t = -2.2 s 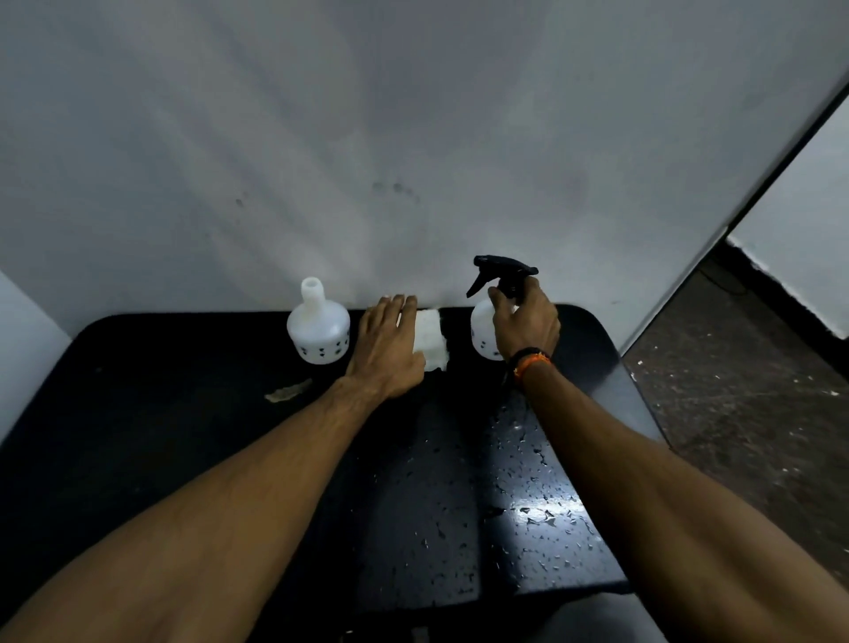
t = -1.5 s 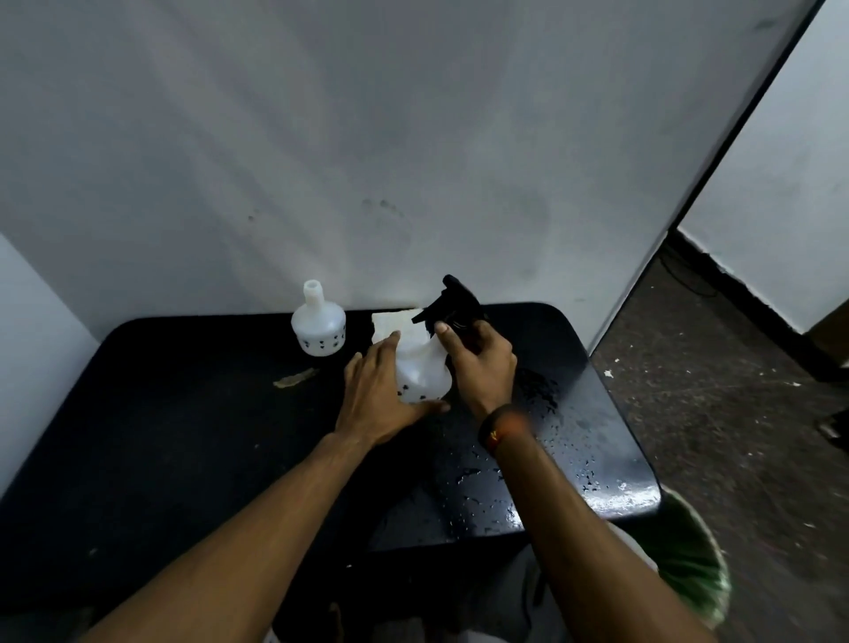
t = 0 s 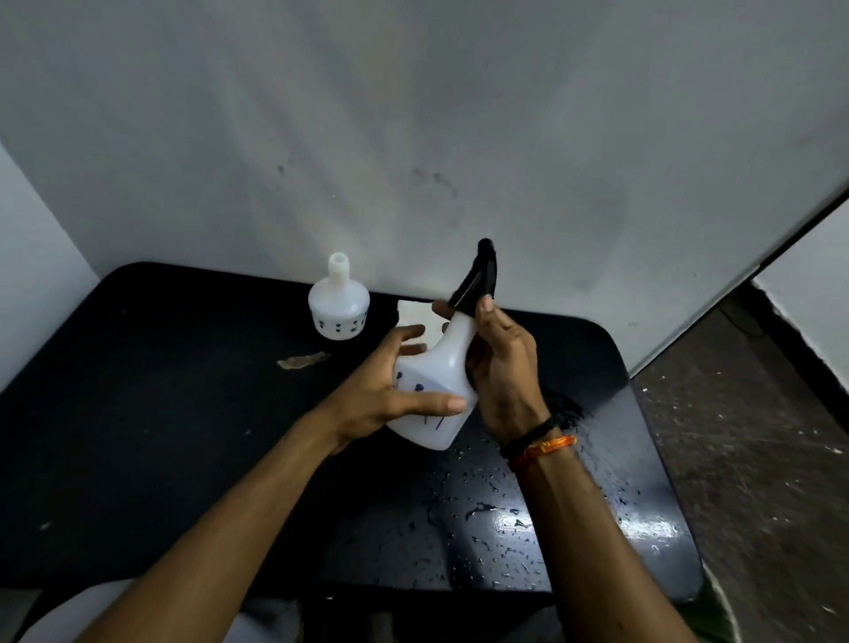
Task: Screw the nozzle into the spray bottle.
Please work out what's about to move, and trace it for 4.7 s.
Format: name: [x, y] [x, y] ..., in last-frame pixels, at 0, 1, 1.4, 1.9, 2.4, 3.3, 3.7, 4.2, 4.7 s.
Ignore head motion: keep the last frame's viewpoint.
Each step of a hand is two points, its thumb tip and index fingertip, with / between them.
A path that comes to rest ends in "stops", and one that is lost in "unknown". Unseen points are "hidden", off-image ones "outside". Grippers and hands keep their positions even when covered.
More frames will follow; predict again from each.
white plastic spray bottle: [435, 392] [438, 383] [435, 381] [404, 408] [388, 401] [507, 318] [513, 313] stops
black trigger spray nozzle with tube: [478, 280] [488, 274] [490, 277] [576, 289] [592, 319] [565, 304] [555, 299] [483, 294] [447, 298]
left hand: [458, 411]/[428, 333] [461, 394]/[424, 326] [457, 398]/[423, 327] [411, 432]/[411, 347] [397, 420]/[386, 339] [508, 337]/[472, 281] [514, 337]/[480, 285] [412, 338]/[393, 326] [380, 318]/[314, 283]
right hand: [480, 302]/[451, 304] [478, 308]/[471, 298] [473, 309]/[473, 304] [552, 300]/[545, 309] [586, 316]/[559, 327] [562, 310]/[545, 324] [549, 308]/[531, 319] [477, 310]/[467, 317] [448, 318]/[435, 327]

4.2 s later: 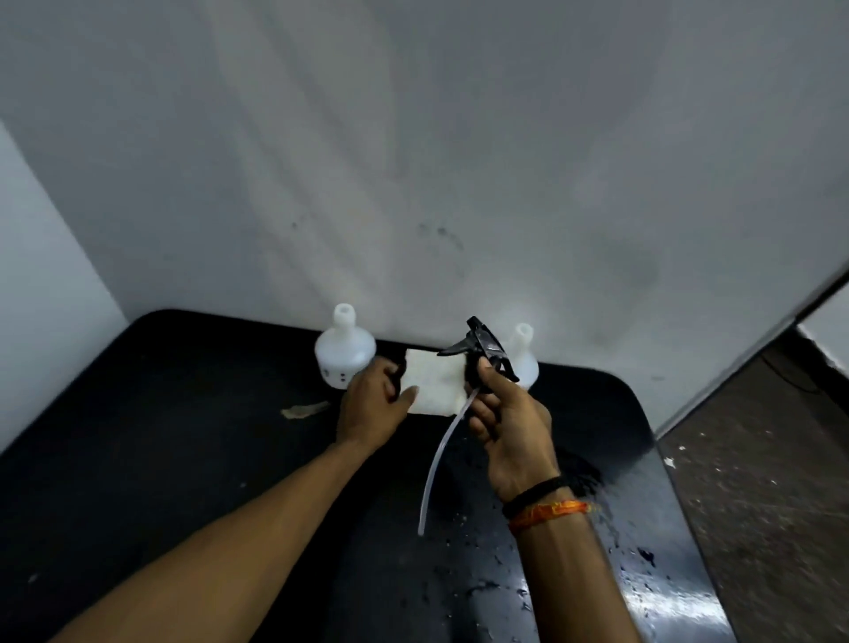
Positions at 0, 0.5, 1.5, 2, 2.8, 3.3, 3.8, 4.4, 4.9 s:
white plastic spray bottle: [345, 353] [348, 346] [367, 438] [372, 448] [404, 440] [413, 439] [425, 439] [432, 431] [432, 425]
black trigger spray nozzle with tube: [483, 349] [445, 353] [472, 320] [550, 324] [415, 331] [444, 297] [465, 300] [475, 308] [477, 309]
left hand: [416, 390]/[397, 377] [384, 369]/[322, 332] [384, 481]/[368, 412] [386, 492]/[372, 421] [418, 486]/[395, 411] [427, 481]/[423, 417] [443, 474]/[436, 414] [454, 468]/[436, 403] [459, 464]/[434, 393]
right hand: [475, 366]/[467, 372] [445, 374]/[433, 382] [462, 351]/[448, 343] [525, 340]/[512, 329] [415, 368]/[417, 344] [452, 345]/[434, 322] [464, 348]/[452, 330] [472, 347]/[463, 336] [447, 352]/[456, 334]

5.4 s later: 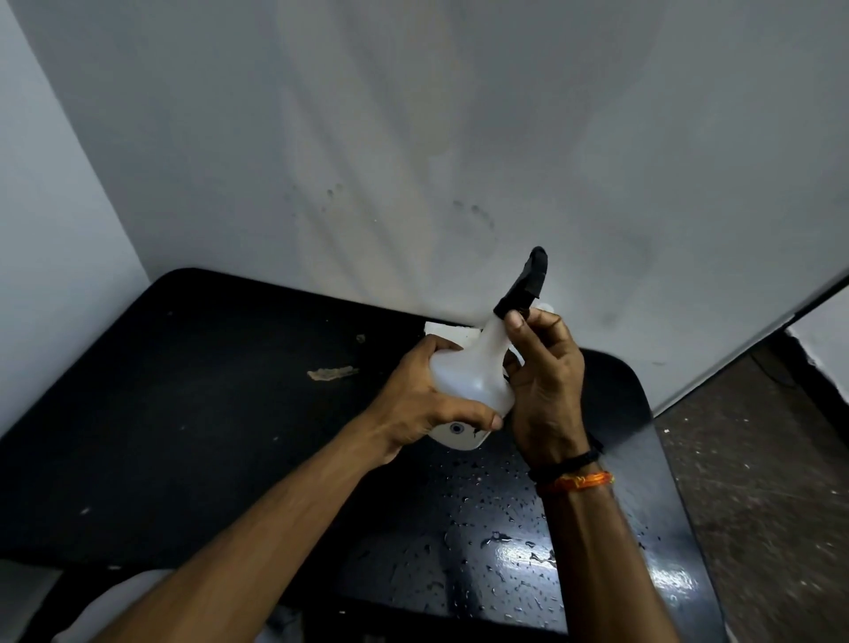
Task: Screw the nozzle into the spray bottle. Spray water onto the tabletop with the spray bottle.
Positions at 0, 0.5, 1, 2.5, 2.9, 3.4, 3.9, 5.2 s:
white plastic spray bottle: [472, 387] [471, 390] [476, 397] [468, 394] [464, 391] [470, 392] [490, 421] [522, 567]
black trigger spray nozzle with tube: [525, 284] [524, 288] [536, 296] [530, 305] [529, 308] [535, 311] [558, 333] [465, 445]
left hand: [498, 425]/[466, 359] [494, 427]/[468, 364] [494, 436]/[477, 363] [493, 439]/[461, 365] [490, 436]/[454, 363] [498, 438]/[460, 363] [515, 469]/[481, 387] [359, 453]/[347, 407]
right hand: [509, 318]/[515, 316] [523, 316]/[494, 304] [529, 322]/[494, 311] [498, 334]/[490, 331] [496, 325]/[489, 338] [501, 326]/[496, 330] [513, 322]/[523, 317] [440, 460]/[458, 470]

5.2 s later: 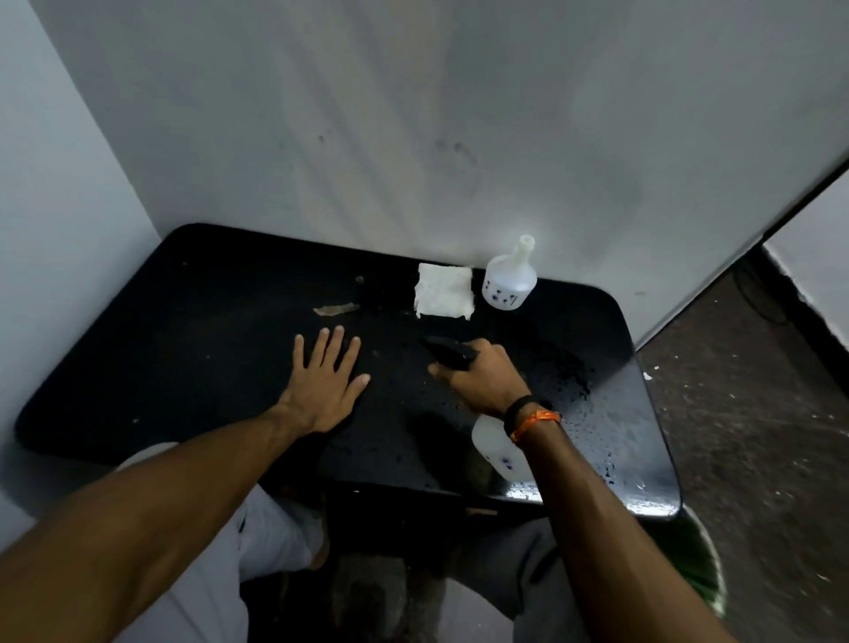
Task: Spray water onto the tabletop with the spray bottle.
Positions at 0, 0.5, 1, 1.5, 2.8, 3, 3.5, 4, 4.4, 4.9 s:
white plastic spray bottle: [503, 444] [531, 470] [583, 487] [567, 471] [621, 499] [615, 497] [587, 477] [537, 457] [549, 470] [496, 435]
black trigger spray nozzle with tube: [452, 351] [471, 381] [539, 389] [537, 366] [546, 413] [577, 395] [569, 369] [495, 362] [482, 403] [470, 342]
right hand: [432, 366]/[447, 371] [454, 395]/[466, 402] [517, 398]/[521, 402] [512, 369]/[527, 365] [533, 432]/[539, 422] [563, 412]/[566, 414] [548, 381]/[556, 383] [475, 373]/[489, 379] [472, 422]/[484, 414] [451, 363]/[455, 362]

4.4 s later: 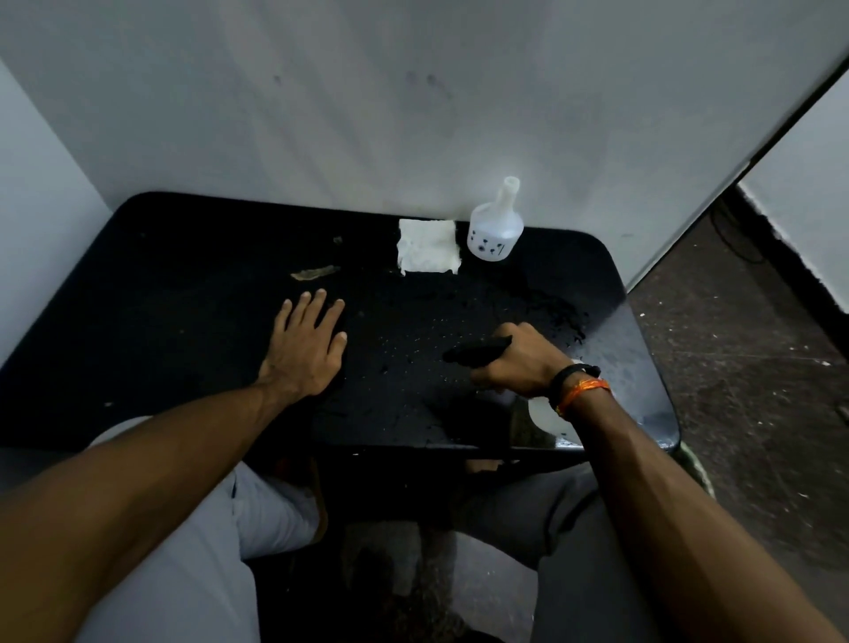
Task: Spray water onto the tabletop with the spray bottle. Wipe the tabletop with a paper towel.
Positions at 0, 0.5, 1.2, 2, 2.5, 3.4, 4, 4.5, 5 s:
white plastic spray bottle: [552, 412] [497, 382] [411, 327] [358, 250] [329, 228] stops
black trigger spray nozzle with tube: [479, 351] [461, 287] [420, 245] [351, 185] [323, 155] stops
left hand: [340, 333]/[335, 299] [342, 333]/[335, 298] [439, 350]/[409, 288] [383, 274]/[343, 236] [336, 269]/[304, 259] [388, 284]/[395, 253] [388, 285]/[396, 258] stops
right hand: [470, 372]/[481, 364] [443, 313]/[447, 312] [371, 255]/[404, 244] [386, 293]/[402, 271] [401, 300]/[412, 293] [407, 289]/[401, 266] [407, 281]/[402, 271] [418, 268]/[417, 258] [409, 263]/[410, 265]

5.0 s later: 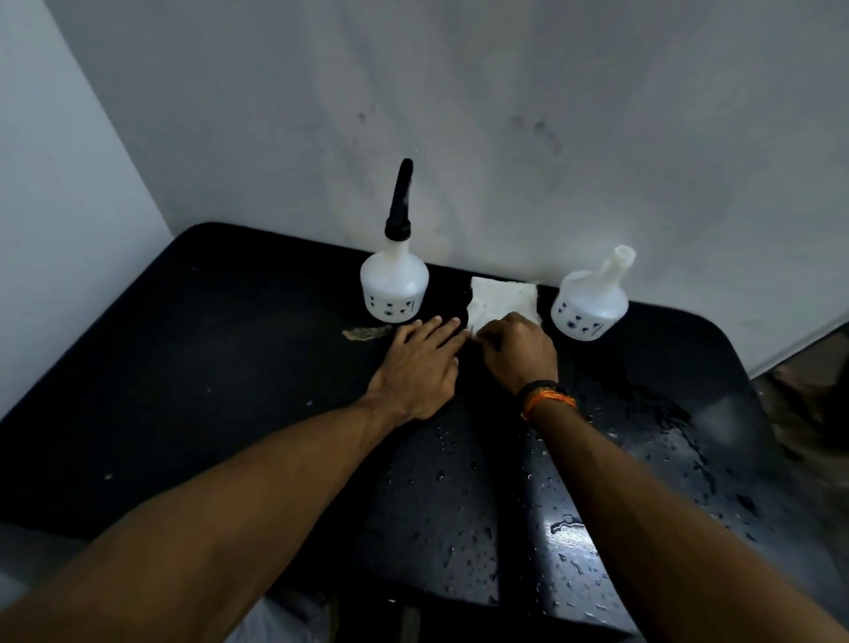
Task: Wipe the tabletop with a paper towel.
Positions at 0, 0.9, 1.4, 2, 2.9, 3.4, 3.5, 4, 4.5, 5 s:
white paper towel: [503, 304] [533, 293] [583, 323] [513, 447] [527, 432] [506, 480] [534, 470] [403, 462] [468, 448] [560, 486]
left hand: [452, 360]/[463, 327] [454, 360]/[463, 329] [455, 356]/[466, 325] [446, 362]/[452, 328] [384, 401]/[390, 359] [382, 400]/[389, 358] [380, 401]/[388, 359] [371, 395]/[389, 358] stops
right hand: [482, 334]/[482, 335] [562, 275]/[552, 285] [628, 280]/[620, 288] [543, 447]/[529, 436] [552, 449]/[539, 422] [495, 511]/[497, 466] [509, 474]/[535, 442] [369, 500]/[368, 446] [416, 446]/[443, 409] [505, 476]/[545, 448]

